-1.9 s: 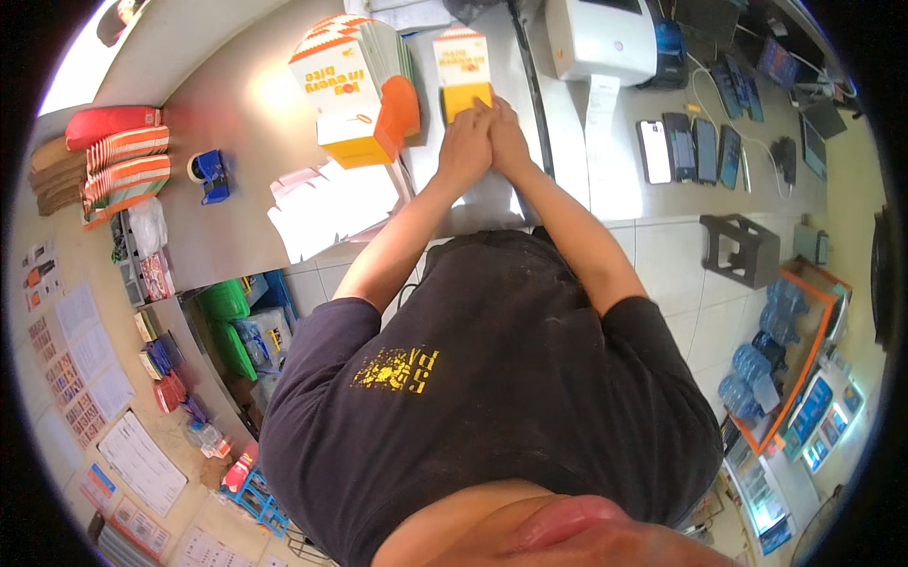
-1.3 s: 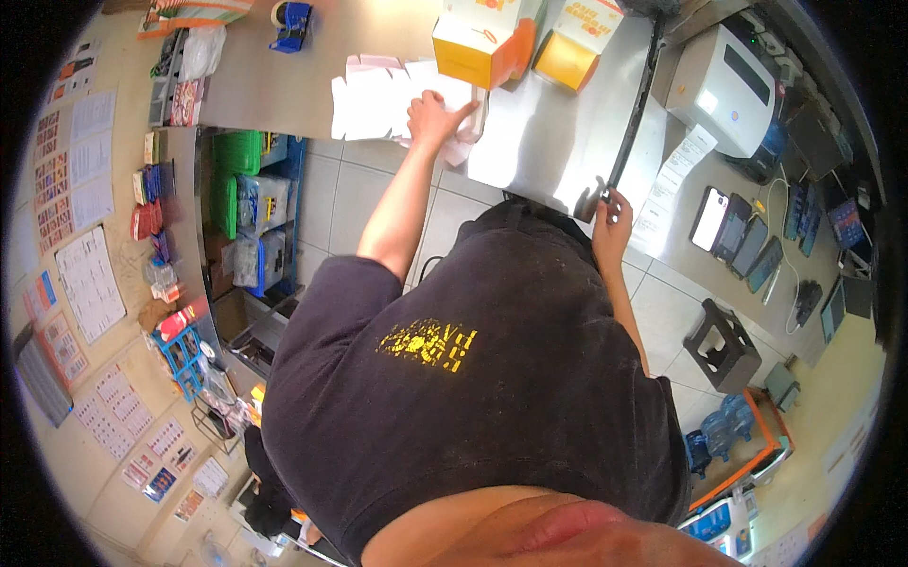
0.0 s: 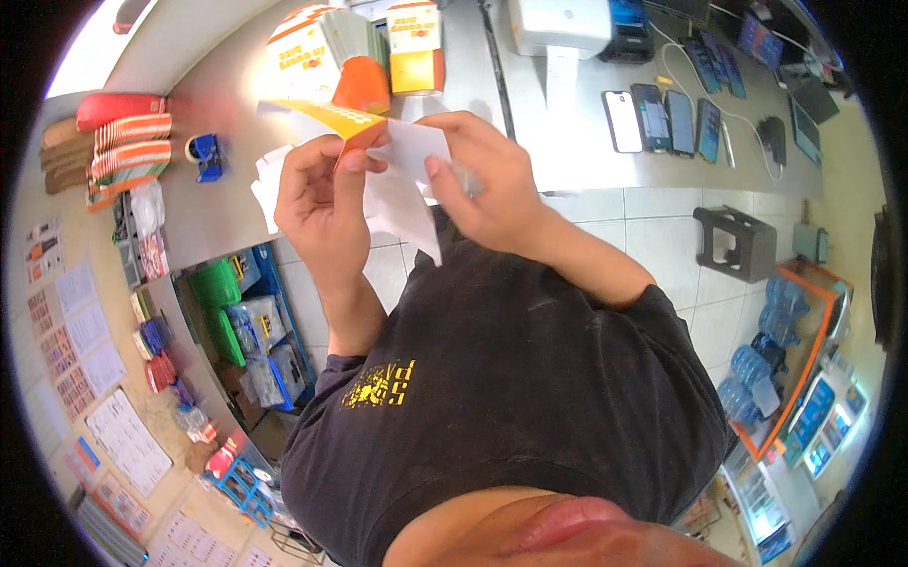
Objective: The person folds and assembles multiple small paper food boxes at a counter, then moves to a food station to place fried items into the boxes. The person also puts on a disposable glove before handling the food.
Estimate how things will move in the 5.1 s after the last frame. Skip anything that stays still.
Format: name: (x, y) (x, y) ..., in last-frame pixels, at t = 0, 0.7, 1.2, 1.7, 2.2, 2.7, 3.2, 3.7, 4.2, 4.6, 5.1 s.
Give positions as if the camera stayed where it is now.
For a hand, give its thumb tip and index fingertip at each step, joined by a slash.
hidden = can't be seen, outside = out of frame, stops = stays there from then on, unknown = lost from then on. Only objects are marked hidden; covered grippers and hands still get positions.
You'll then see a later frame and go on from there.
printed yellow and white paper food box: (390, 167) (537, 184) (521, 165) (503, 160) (517, 123) (517, 112) (559, 128) (521, 113) (485, 59) (475, 141) (458, 153)
left hand: (362, 149)/(336, 137) (526, 173)/(522, 154) (519, 157)/(514, 143) (418, 111)/(381, 89) (455, 123)/(455, 95) (462, 135)/(448, 99) (470, 141)/(452, 103) (423, 135)/(385, 95) (475, 135)/(408, 105) (487, 121)/(484, 111) (474, 138)/(468, 118)
right hand: (430, 166)/(417, 136) (552, 171)/(547, 160) (539, 170)/(542, 158) (555, 128)/(568, 130) (497, 121)/(501, 98) (493, 137)/(490, 125) (485, 147)/(484, 128) (467, 174)/(481, 158) (521, 125)/(514, 92) (519, 126)/(523, 118) (509, 131)/(508, 128)

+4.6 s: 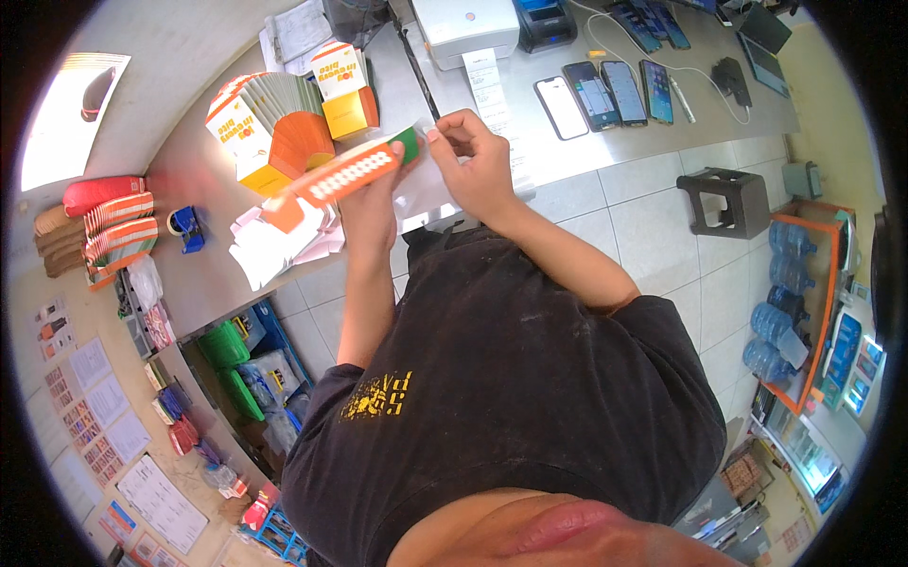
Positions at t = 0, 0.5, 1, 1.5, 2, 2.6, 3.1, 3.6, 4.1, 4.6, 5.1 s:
printed yellow and white paper food box: (366, 173) (361, 188) (352, 181) (355, 174) (377, 153) (429, 151) (470, 121) (508, 150) (474, 135) (431, 150) (425, 184)
left hand: (391, 148)/(390, 139) (392, 166)/(385, 148) (395, 163)/(391, 151) (391, 160)/(384, 146) (407, 160)/(406, 157) (372, 167)/(370, 147) (430, 160)/(425, 136) (424, 151)/(415, 128) (434, 155)/(428, 133) (407, 177)/(394, 169) (392, 118)/(390, 114)
right hand: (424, 144)/(429, 134) (416, 151)/(418, 148) (413, 143)/(415, 141) (409, 143)/(411, 148) (412, 157)/(426, 155) (464, 133)/(478, 129) (440, 151)/(438, 141) (493, 127)/(452, 116) (449, 153)/(443, 140) (470, 103)/(500, 75) (440, 131)/(434, 118)

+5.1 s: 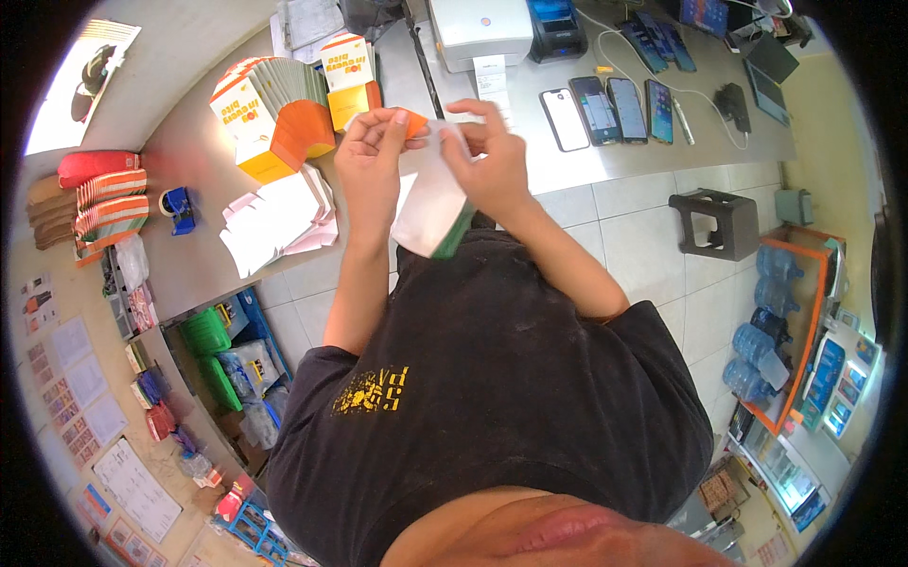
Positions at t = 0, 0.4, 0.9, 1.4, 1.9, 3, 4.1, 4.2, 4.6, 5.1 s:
printed yellow and white paper food box: (430, 184) (417, 156) (420, 168) (397, 159) (427, 171) (451, 165) (431, 186) (430, 177) (416, 151) (351, 125)
left hand: (403, 115)/(401, 111) (399, 128)/(408, 122) (425, 136)/(427, 125) (423, 137)/(420, 129) (379, 130)/(371, 113) (417, 138)/(403, 116) (419, 125)/(418, 111) (402, 107)/(409, 110) (409, 144)/(419, 150) (371, 126)/(388, 118)
right hand: (449, 132)/(445, 119) (441, 152)/(441, 146) (441, 127)/(437, 124) (428, 135)/(440, 134) (452, 116)/(473, 108) (424, 137)/(416, 129) (444, 110)/(441, 118) (438, 108)/(432, 120) (436, 98)/(428, 118) (391, 159)/(389, 102)

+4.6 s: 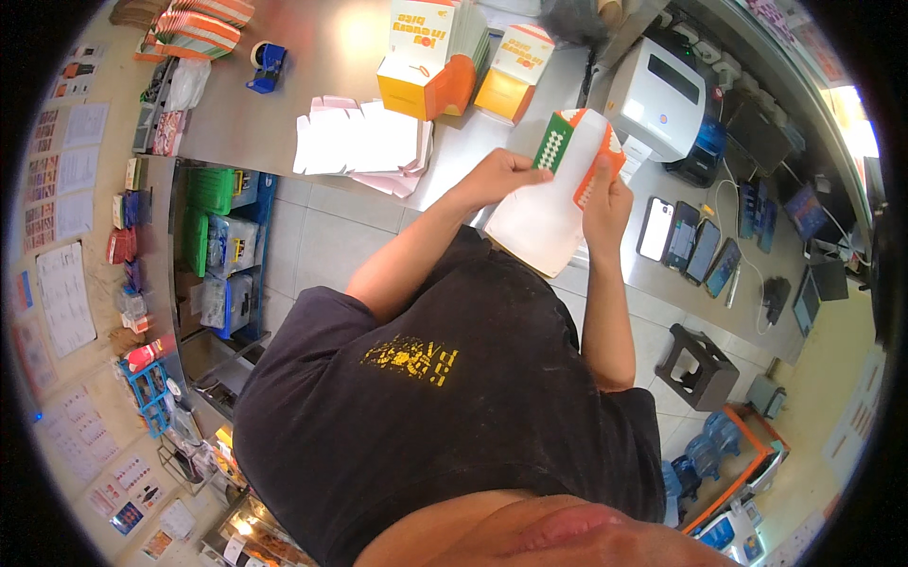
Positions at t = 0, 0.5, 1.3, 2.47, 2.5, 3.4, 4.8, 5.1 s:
printed yellow and white paper food box: (556, 191) (515, 124) (515, 96) (531, 78) stops
printed yellow and white paper food box: (357, 140) (357, 140) (357, 140) (353, 145) (357, 143) (550, 167) (539, 135) (536, 143)
left hand: (546, 174)/(546, 182) (524, 134)/(537, 135) (517, 125)/(525, 109) (376, 131)/(372, 136) (357, 125)/(356, 130) (566, 189)/(562, 173) (557, 162)/(561, 141) (555, 168)/(560, 147)
right hand: (601, 161)/(577, 167) (527, 178)/(560, 131) (526, 130)/(549, 124) (523, 133)/(531, 134) (518, 133)/(524, 134) (594, 194)/(606, 181) (590, 156)/(572, 151) (585, 157)/(579, 155)

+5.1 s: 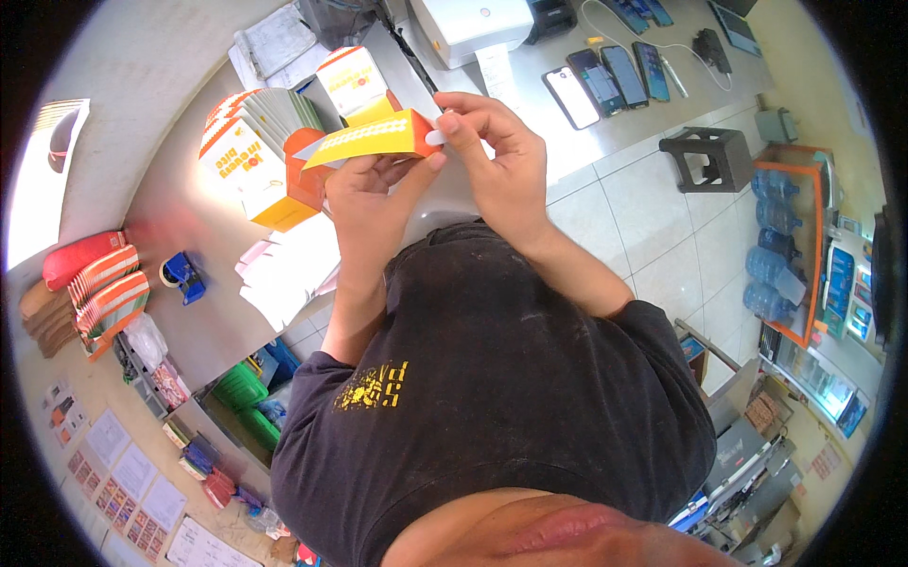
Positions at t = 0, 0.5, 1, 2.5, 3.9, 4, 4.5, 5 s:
printed yellow and white paper food box: (397, 159) (397, 160) (362, 168) (421, 146) (421, 144) (424, 145) (427, 146) (422, 155)
left hand: (433, 160)/(419, 139) (416, 172)/(413, 156) (409, 149)/(389, 134) (402, 161)/(397, 141) (393, 160)/(382, 154) (395, 162)/(384, 156) (400, 162)/(389, 150) (402, 169)/(381, 156)
right hand: (444, 128)/(439, 129) (439, 159)/(434, 148) (427, 143)/(430, 137) (425, 156)/(425, 140) (421, 161)/(420, 147) (425, 159)/(420, 145) (420, 162)/(416, 148) (400, 165)/(399, 156)

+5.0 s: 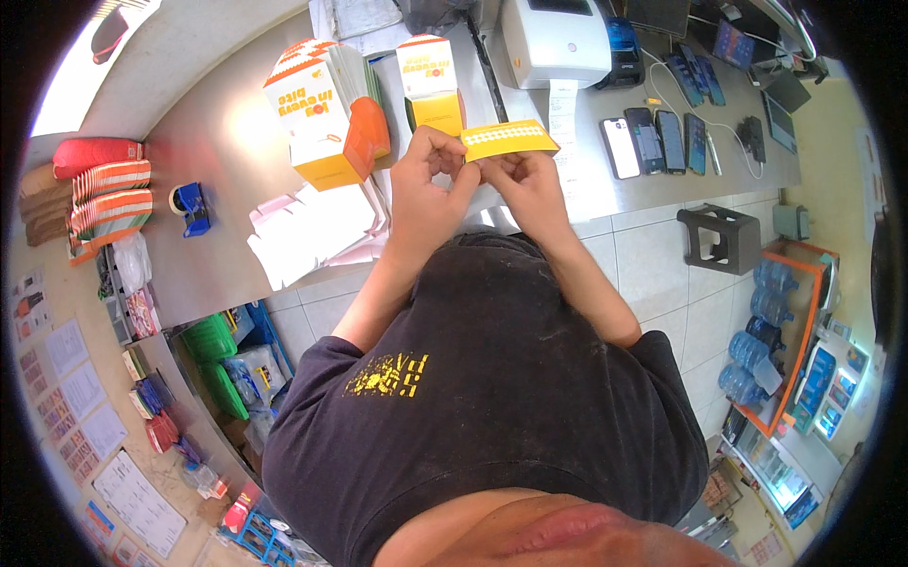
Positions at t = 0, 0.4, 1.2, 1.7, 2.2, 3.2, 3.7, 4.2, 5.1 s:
printed yellow and white paper food box: (499, 156) (511, 93) (442, 181) (443, 175) (480, 169) (538, 154) (542, 173) (540, 160) (482, 168)
left hand: (471, 163)/(458, 144) (486, 187)/(467, 143) (483, 185)/(490, 153) (471, 177)/(478, 158) (495, 178)/(498, 167) (486, 176)/(501, 156) (487, 168)/(484, 146) (478, 163)/(476, 143) (451, 181)/(441, 155)
right hand: (472, 159)/(471, 151) (487, 148)/(485, 142) (519, 151)/(514, 161) (512, 169)/(511, 173) (501, 178)/(517, 182) (508, 160)/(502, 162) (495, 176)/(494, 154) (494, 170)/(487, 157) (521, 136)/(542, 110)

